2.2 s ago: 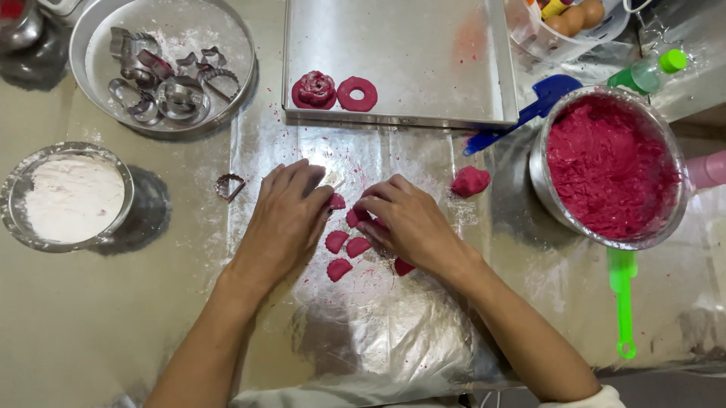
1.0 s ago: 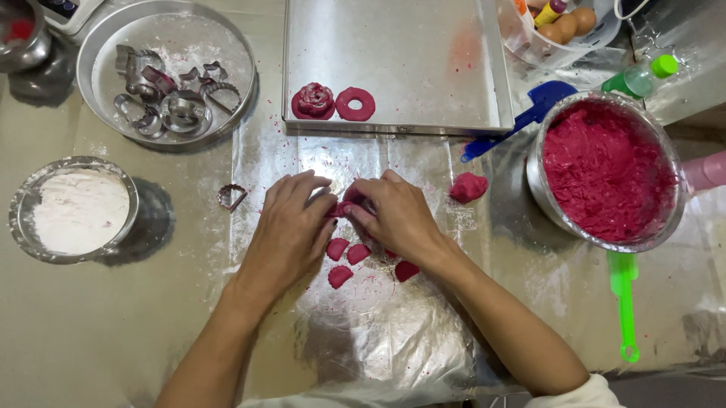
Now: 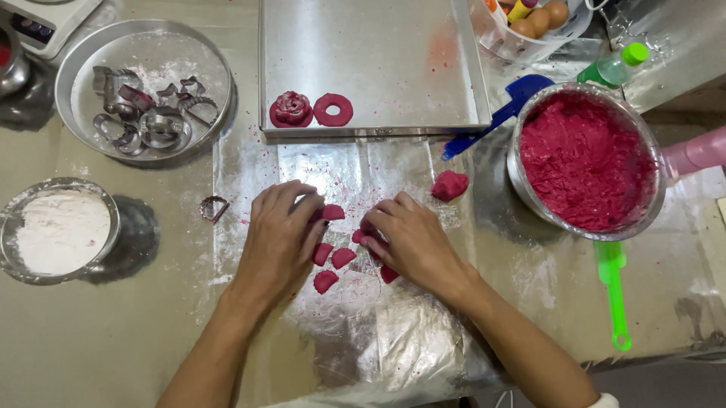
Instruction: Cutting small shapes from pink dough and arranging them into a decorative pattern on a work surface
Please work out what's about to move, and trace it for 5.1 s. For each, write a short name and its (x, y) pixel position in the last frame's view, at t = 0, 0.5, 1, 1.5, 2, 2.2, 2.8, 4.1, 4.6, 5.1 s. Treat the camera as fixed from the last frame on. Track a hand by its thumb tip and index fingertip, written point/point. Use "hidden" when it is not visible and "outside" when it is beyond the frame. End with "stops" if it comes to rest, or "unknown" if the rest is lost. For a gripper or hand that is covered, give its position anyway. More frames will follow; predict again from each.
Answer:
pink half-round dough piece: (360, 236) (348, 215) (345, 211) stops
pink half-round dough piece: (375, 255) (375, 255) (375, 255) (375, 255) (380, 252) (381, 249) (382, 250) (365, 209) stops
left hand: (322, 222)/(324, 207) (309, 221)/(315, 205) (307, 223)/(315, 207) (344, 239)/(350, 215) (323, 242)/(342, 218) (319, 238)/(338, 217) (313, 230)/(323, 214) (310, 235)/(322, 219) (317, 241)/(328, 229) (321, 261)/(326, 257)
right hand: (365, 244)/(367, 233) (354, 219)/(350, 217) (349, 212)/(347, 208) (383, 231)/(380, 222) (384, 260)/(383, 249) (385, 261)/(385, 246) (389, 256)/(392, 250) (364, 210)/(368, 205) (439, 196)/(437, 173) (393, 215)/(389, 198)

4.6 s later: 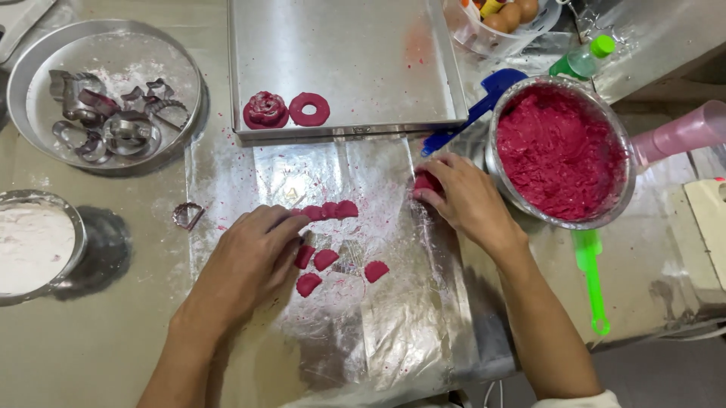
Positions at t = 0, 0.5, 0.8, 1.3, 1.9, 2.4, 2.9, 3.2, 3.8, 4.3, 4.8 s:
pink half-round dough piece: (304, 256) (307, 257) (307, 256) (329, 233) (359, 209) stops
pink half-round dough piece: (326, 260) (326, 260) (326, 260) (326, 260) (326, 260) (326, 260) (330, 257) (332, 255) (336, 252) (373, 209) (373, 208)
left hand: (298, 244)/(309, 232) (304, 264)/(309, 260) (301, 267)/(316, 261) (317, 241)/(329, 224) (318, 249)/(325, 244) (326, 261)/(330, 252) (327, 262)/(335, 258) (322, 265)/(335, 256) (322, 269)/(337, 258) (316, 245)/(324, 234) (308, 242)/(316, 229)
right hand: (420, 193)/(417, 170) (375, 214)/(370, 197) (327, 249)/(321, 233) (327, 251)/(317, 215) (354, 212)/(356, 204) (363, 205)/(365, 199) (363, 205)/(366, 200) (350, 251)/(346, 235) (338, 275)/(337, 253) (372, 209)/(371, 201) (369, 212)/(368, 203)

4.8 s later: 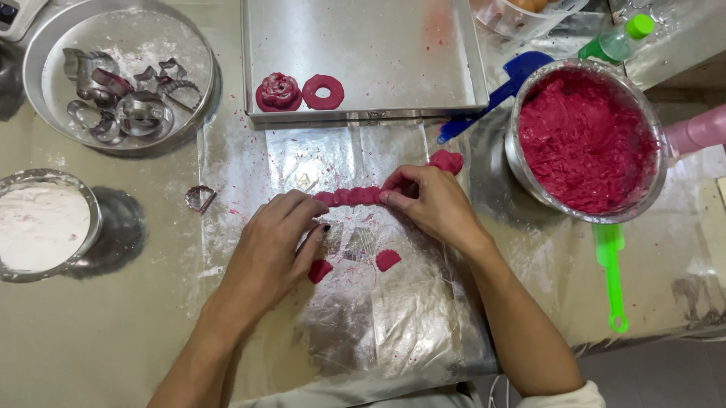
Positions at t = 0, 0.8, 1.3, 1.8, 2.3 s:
pink half-round dough piece: (387, 260) (385, 258) (400, 244) (403, 195) (401, 192)
left hand: (320, 228)/(329, 215) (314, 233)/(317, 223) (314, 233)/(316, 224) (317, 236)/(320, 226) (316, 239)/(316, 237)
right hand: (382, 199)/(382, 191) (396, 272)/(389, 252) (406, 258)/(408, 248) (402, 203)/(401, 195) (399, 194)/(408, 190)

